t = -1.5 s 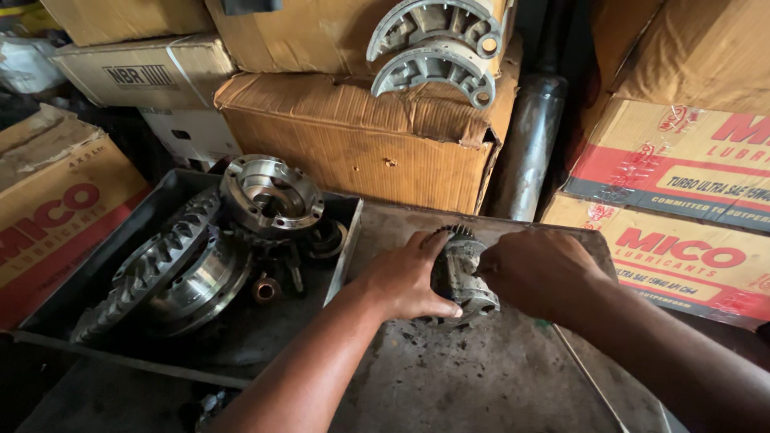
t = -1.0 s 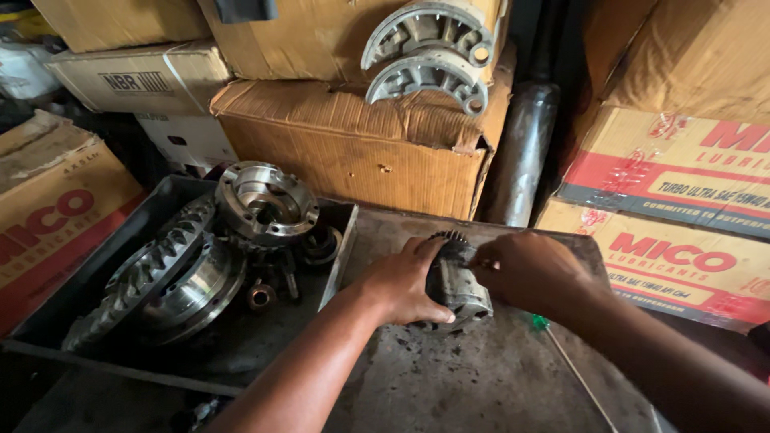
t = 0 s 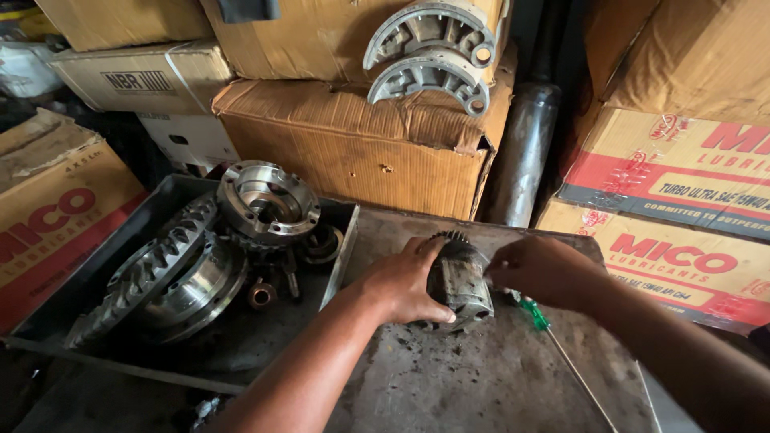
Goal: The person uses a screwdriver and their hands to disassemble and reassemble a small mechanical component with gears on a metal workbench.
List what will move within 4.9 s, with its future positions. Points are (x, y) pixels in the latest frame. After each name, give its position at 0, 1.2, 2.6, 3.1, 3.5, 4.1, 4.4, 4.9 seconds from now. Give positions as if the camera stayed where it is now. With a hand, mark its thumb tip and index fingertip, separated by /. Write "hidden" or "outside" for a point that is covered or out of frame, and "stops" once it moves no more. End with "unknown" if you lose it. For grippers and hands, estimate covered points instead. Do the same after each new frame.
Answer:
thin metal scraper blade: (487, 272) (485, 264) (480, 261) (482, 259) (482, 254) (489, 264) (491, 268) (497, 281)
right hand: (490, 278)/(495, 276) (496, 268)/(497, 267) (486, 263)/(491, 262) (496, 260)/(495, 258) (490, 257)/(495, 263) (495, 276)/(496, 277) (501, 278)/(499, 286) (505, 299)/(505, 293)

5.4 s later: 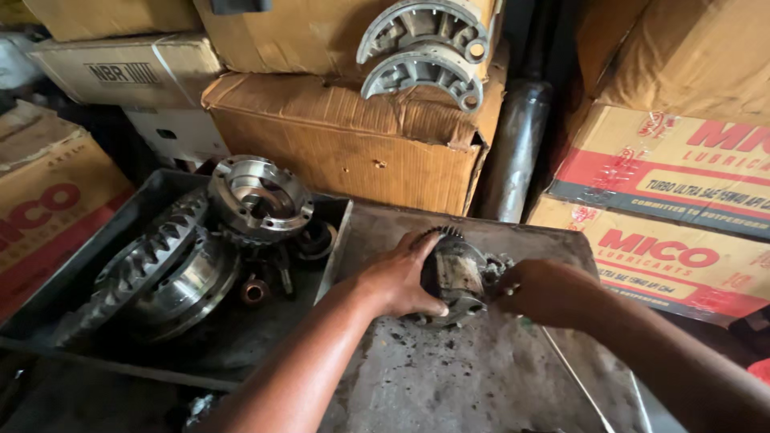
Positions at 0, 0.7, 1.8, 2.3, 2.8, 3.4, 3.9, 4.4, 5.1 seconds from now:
thin metal scraper blade: hidden hidden (488, 286) (487, 281) (485, 277) hidden hidden hidden (448, 241)
left hand: (435, 317)/(431, 231) (435, 318)/(430, 229) (440, 316)/(434, 228) (437, 315)/(432, 230) (438, 316)/(434, 229) (442, 315)/(433, 230) (448, 316)/(438, 227) (463, 280)/(442, 230) (442, 215)/(441, 239)
right hand: (501, 306)/(492, 297) (490, 286)/(510, 296) (492, 291)/(484, 289) (496, 290)/(488, 284) (489, 282)/(489, 280) (483, 277)/(479, 275) (494, 254)/(486, 253) (475, 315)/(472, 319) (496, 234)/(491, 220)

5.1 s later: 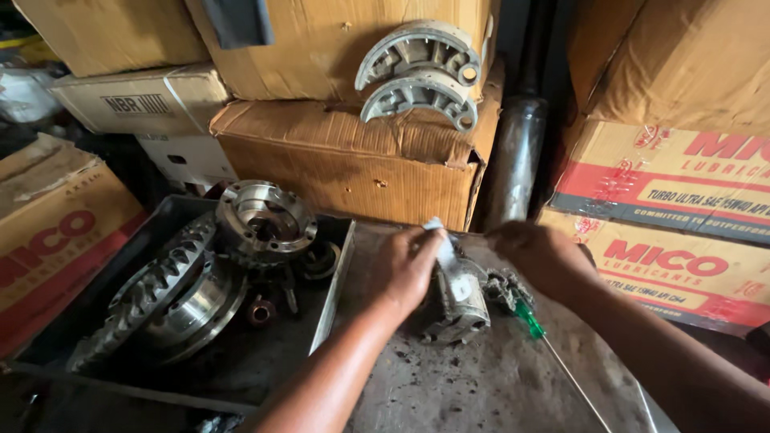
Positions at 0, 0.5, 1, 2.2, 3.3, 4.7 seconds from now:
thin metal scraper blade: (446, 256) (435, 236) (441, 216) (437, 274) hidden hidden
dark greasy rag: (507, 289) (499, 294) (467, 243) (464, 236) (477, 273) (453, 331)
left hand: (440, 231)/(440, 254) (434, 243)/(431, 243) (441, 213)/(453, 218) (441, 209)/(463, 214) (432, 259)/(420, 257) (435, 272)/(425, 257)
right hand: (495, 248)/(490, 233) (492, 295)/(495, 287) (453, 250)/(453, 214) (453, 244)/(459, 203) (473, 271)/(469, 264) (478, 365)/(482, 355)

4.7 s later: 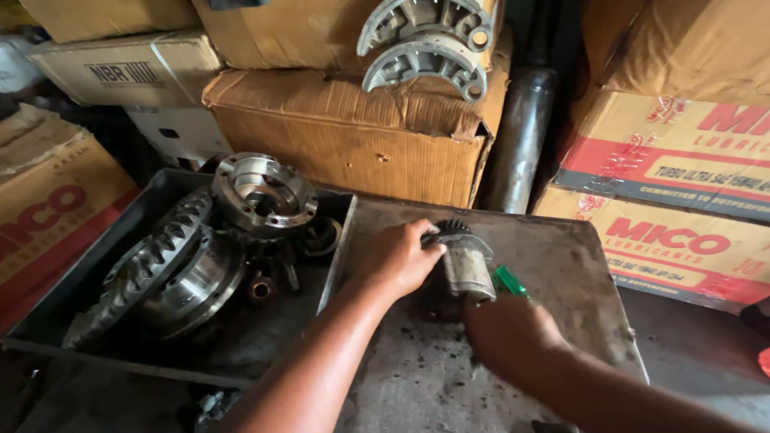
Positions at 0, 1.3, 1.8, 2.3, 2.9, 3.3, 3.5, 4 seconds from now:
dark greasy rag: (463, 310) (461, 261) (450, 286) (455, 289) (480, 274) (461, 253) (461, 259) (474, 239)
right hand: (482, 344)/(486, 334) (457, 278)/(453, 245) (453, 304)/(447, 284) (460, 301)/(449, 282) (473, 270)/(478, 265) (457, 271)/(461, 254) (457, 270)/(455, 247) (467, 250)/(472, 230)

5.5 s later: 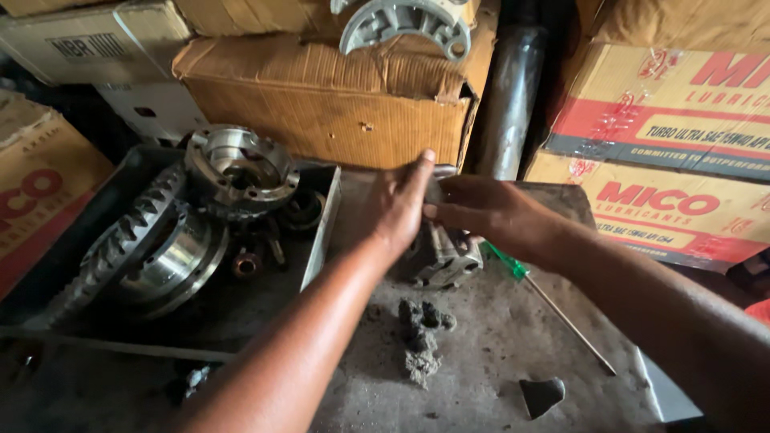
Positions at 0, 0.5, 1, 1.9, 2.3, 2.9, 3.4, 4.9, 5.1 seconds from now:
thin metal scraper blade: (433, 196) (467, 212) (475, 226) (453, 233) (447, 236) (444, 235) (438, 227) (448, 210) (450, 211)
left hand: (428, 156)/(422, 160) (446, 213)/(417, 175) (443, 272)/(414, 183) (443, 272)/(417, 189) stops
right hand: (436, 213)/(427, 208) (476, 210)/(472, 211) (478, 235)/(469, 228) (451, 245)/(450, 238) (456, 243)/(455, 235) (450, 244)/(445, 230) (443, 239)/(434, 227) (452, 214)/(467, 207) (457, 217)/(469, 212)

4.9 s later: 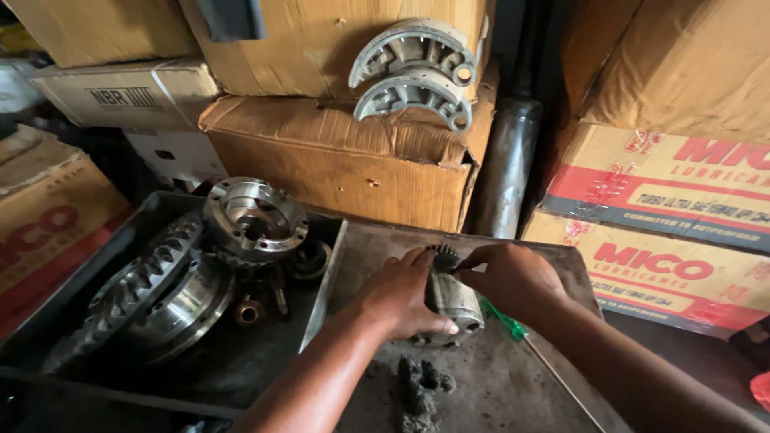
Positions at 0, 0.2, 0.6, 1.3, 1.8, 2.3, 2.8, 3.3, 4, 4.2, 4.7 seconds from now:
thin metal scraper blade: (455, 271) (457, 271) (459, 270) (466, 289) (451, 268) (446, 275) (451, 285) (448, 273) (462, 282) (473, 287) (472, 284)
right hand: (459, 276)/(472, 269) (463, 278)/(474, 273) (464, 277)/(475, 271) (469, 286)/(477, 282) (450, 279)/(462, 272) (448, 280)/(459, 272) (455, 292)/(457, 286) (448, 284)/(447, 279) (466, 292)/(476, 286) (475, 290)/(476, 287) (474, 293)/(477, 288)

